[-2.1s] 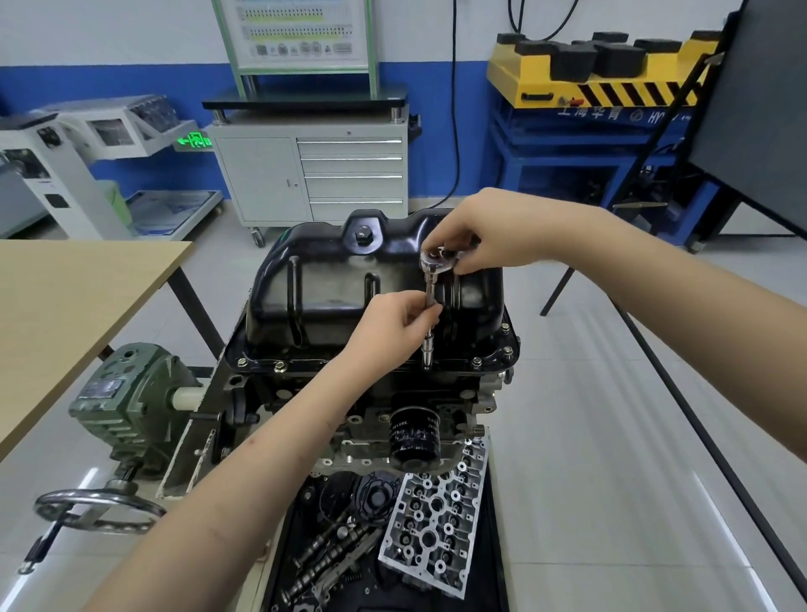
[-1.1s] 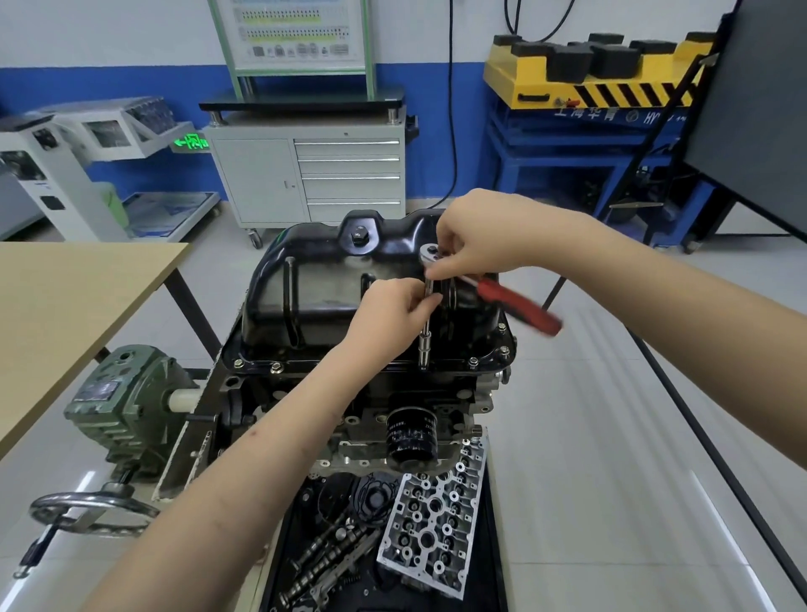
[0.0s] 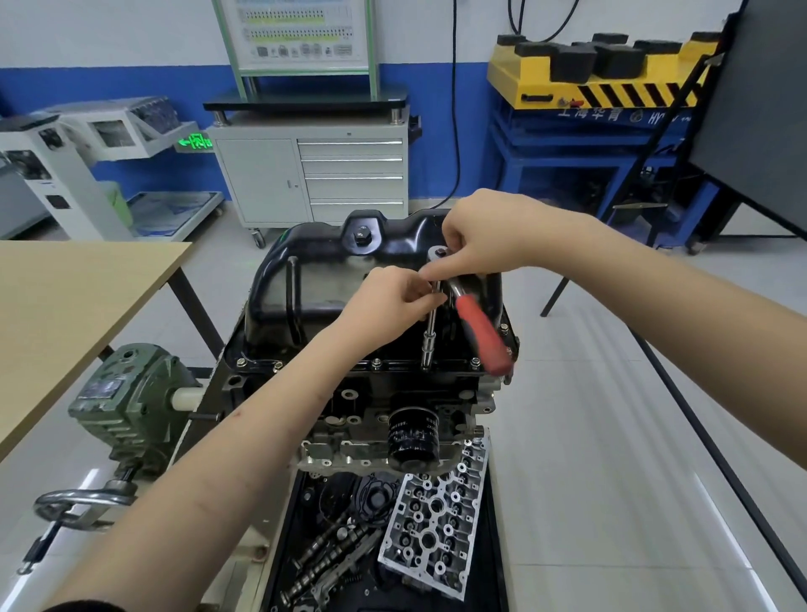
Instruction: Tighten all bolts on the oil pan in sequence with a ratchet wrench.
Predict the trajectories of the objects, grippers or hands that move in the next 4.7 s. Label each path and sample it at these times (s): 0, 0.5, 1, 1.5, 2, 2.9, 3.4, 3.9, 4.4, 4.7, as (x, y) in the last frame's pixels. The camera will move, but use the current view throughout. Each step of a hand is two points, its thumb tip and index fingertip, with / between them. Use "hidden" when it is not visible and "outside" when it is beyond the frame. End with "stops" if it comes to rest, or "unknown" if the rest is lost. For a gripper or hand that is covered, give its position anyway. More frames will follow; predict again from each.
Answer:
red-handled ratchet wrench with socket extension: (459, 295) (484, 278) (435, 267) (433, 263) (432, 263) (474, 291) (488, 285) (432, 265) (431, 267) (466, 288)
left hand: (440, 292)/(426, 305) (445, 297)/(424, 306) (441, 293)/(423, 305) (435, 289)/(418, 307) (434, 290)/(408, 310) (448, 289)/(431, 310) (448, 285)/(429, 304) (438, 280)/(429, 302) (436, 286)/(433, 306) (438, 284)/(419, 310)
right hand: (418, 269)/(466, 261) (424, 269)/(457, 259) (435, 267)/(439, 257) (435, 261)/(423, 257) (430, 264)/(441, 261) (424, 275)/(461, 264) (425, 273)/(450, 259) (430, 267)/(430, 258) (431, 271)/(418, 265) (412, 272)/(453, 260)

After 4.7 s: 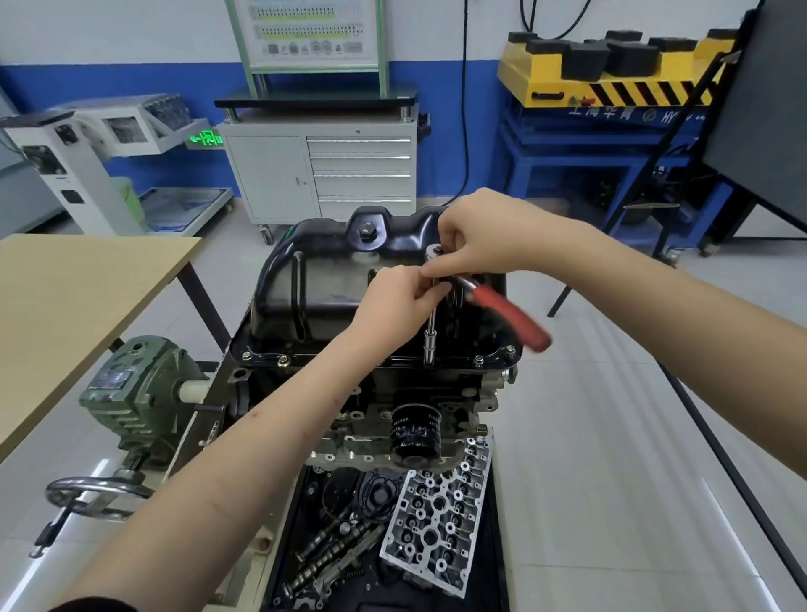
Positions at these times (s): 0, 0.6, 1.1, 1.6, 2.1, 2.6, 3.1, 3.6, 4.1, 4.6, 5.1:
red-handled ratchet wrench with socket extension: (469, 285) (480, 279) (474, 284) (469, 286) (471, 286) (484, 280) (436, 266) (434, 265) (433, 264) (435, 265) (473, 287)
right hand: (416, 268)/(456, 257) (420, 268)/(444, 258) (419, 269)/(462, 255) (421, 267)/(461, 255) (417, 273)/(459, 257) (424, 273)/(454, 260) (434, 268)/(435, 257) (435, 269)/(421, 256) (432, 267)/(437, 266) (429, 267)/(447, 265) (421, 278)/(447, 265)

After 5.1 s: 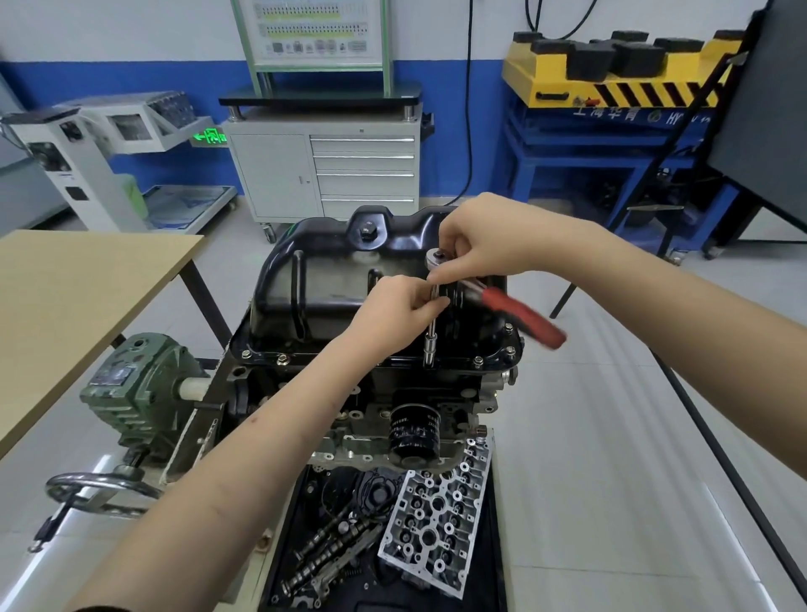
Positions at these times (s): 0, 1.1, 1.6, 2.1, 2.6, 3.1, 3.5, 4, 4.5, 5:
red-handled ratchet wrench with socket extension: (473, 288) (475, 282) (467, 289) (431, 263) (426, 261) (428, 260) (427, 267) (434, 268) (450, 265) (454, 268)
left hand: (443, 296)/(420, 321) (445, 292)/(422, 315) (442, 294)/(421, 316) (443, 298)/(426, 308) (434, 293)/(422, 312) (439, 290)/(429, 311) (438, 293)/(434, 314) (443, 294)/(441, 313) (454, 217)/(464, 254) (458, 219)/(454, 265)
right hand: (421, 278)/(447, 265) (420, 267)/(451, 261) (418, 272)/(460, 259) (422, 272)/(440, 257) (417, 261)/(453, 261) (413, 261)/(454, 267) (422, 271)/(418, 257) (420, 276)/(438, 273) (461, 257)/(498, 285) (455, 259)/(508, 289)

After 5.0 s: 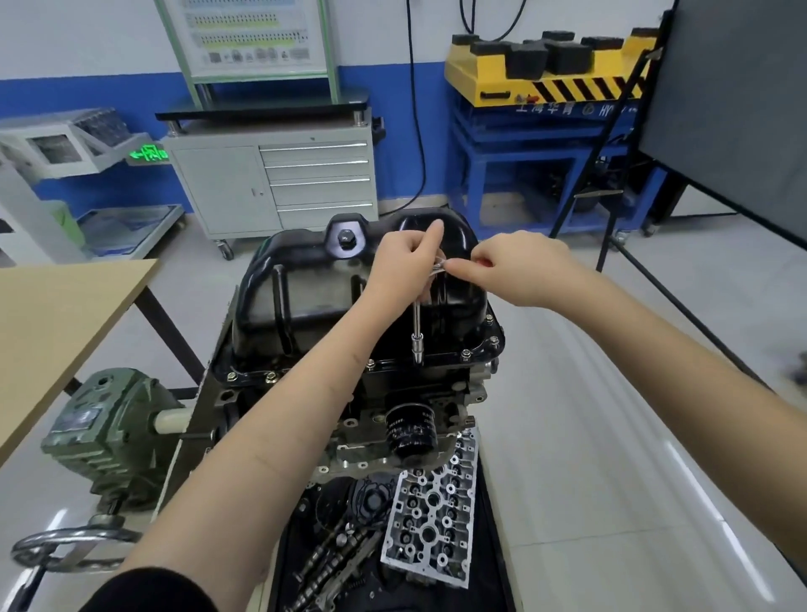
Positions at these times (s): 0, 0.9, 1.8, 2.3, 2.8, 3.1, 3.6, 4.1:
red-handled ratchet wrench with socket extension: (438, 268) (437, 227) (460, 256) (460, 259) (500, 277) (468, 256) stops
left hand: (436, 220)/(438, 264) (445, 313)/(438, 320) (469, 335)/(464, 340) (468, 293)/(463, 309) (474, 283)/(461, 291) (473, 286)/(470, 301) (470, 281)/(472, 299) (473, 277)/(475, 296)
right hand: (438, 258)/(491, 282) (465, 207)/(483, 226) (493, 244)/(501, 256) (474, 261)/(481, 257) (469, 260)/(504, 238) (482, 257)/(458, 250) stops

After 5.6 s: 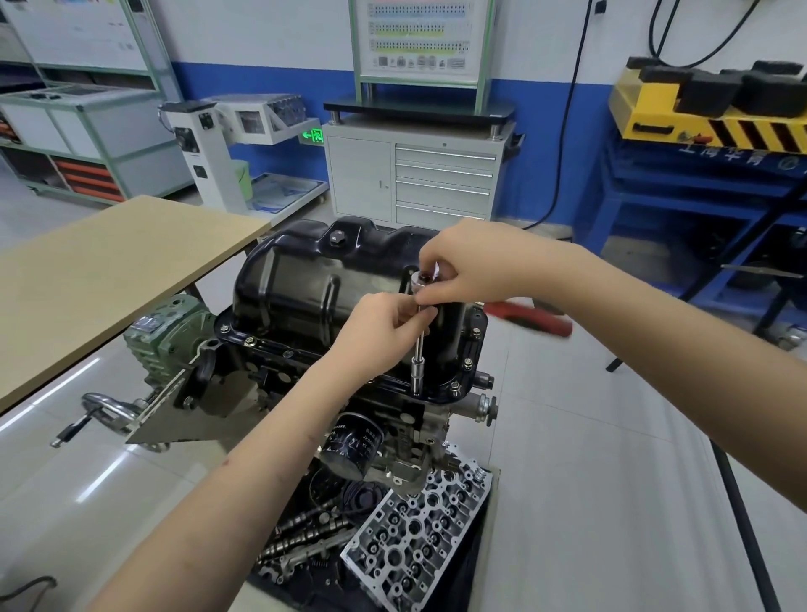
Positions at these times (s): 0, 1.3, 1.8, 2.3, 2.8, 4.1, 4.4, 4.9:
left hand: (432, 309)/(420, 339) (435, 313)/(434, 328) (434, 317)/(434, 334) (433, 313)/(428, 332) (424, 313)/(421, 330) (431, 308)/(435, 327) (429, 313)/(428, 333) (426, 315)/(403, 339)
right hand: (411, 290)/(426, 279) (425, 293)/(417, 281) (430, 293)/(412, 277) (423, 296)/(408, 282) (421, 292)/(402, 280) (409, 288)/(438, 274) (421, 296)/(414, 283) (416, 293)/(415, 283)

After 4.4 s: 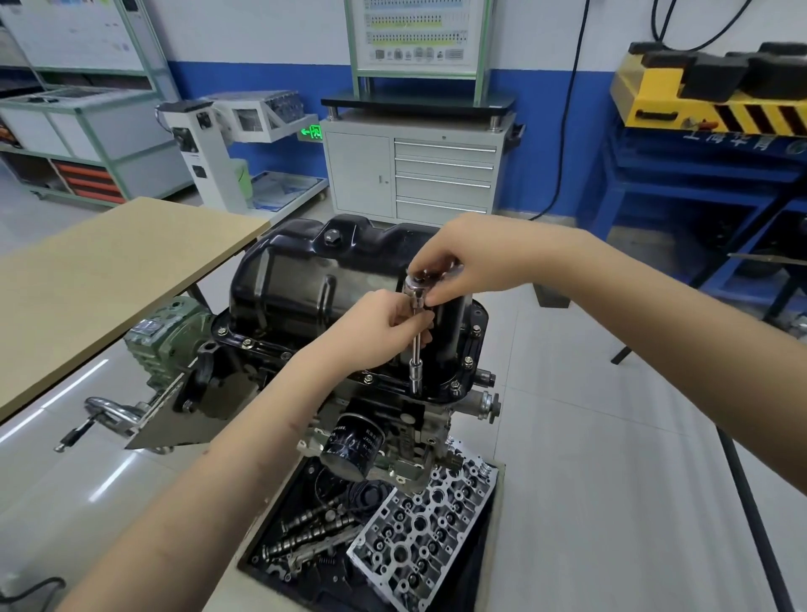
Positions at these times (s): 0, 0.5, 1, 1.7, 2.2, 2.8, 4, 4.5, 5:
red-handled ratchet wrench with socket extension: (417, 288) (414, 289) (418, 287) (417, 287) (410, 289) (421, 284) (460, 304) (465, 304) (453, 317)
left hand: (426, 312)/(425, 333) (423, 314)/(400, 339) (425, 317)/(400, 338) (431, 321)/(419, 344) (425, 321)/(418, 343) (429, 322)/(414, 341) (428, 320)/(411, 340) (427, 321)/(406, 343) (427, 324)/(405, 344)
right hand: (417, 296)/(410, 282) (412, 292)/(411, 282) (418, 288)/(410, 282) (415, 296)/(426, 281) (412, 295)/(404, 279) (409, 296)/(432, 277) (401, 296)/(423, 278) (399, 299)/(423, 279) (394, 300)/(435, 283)

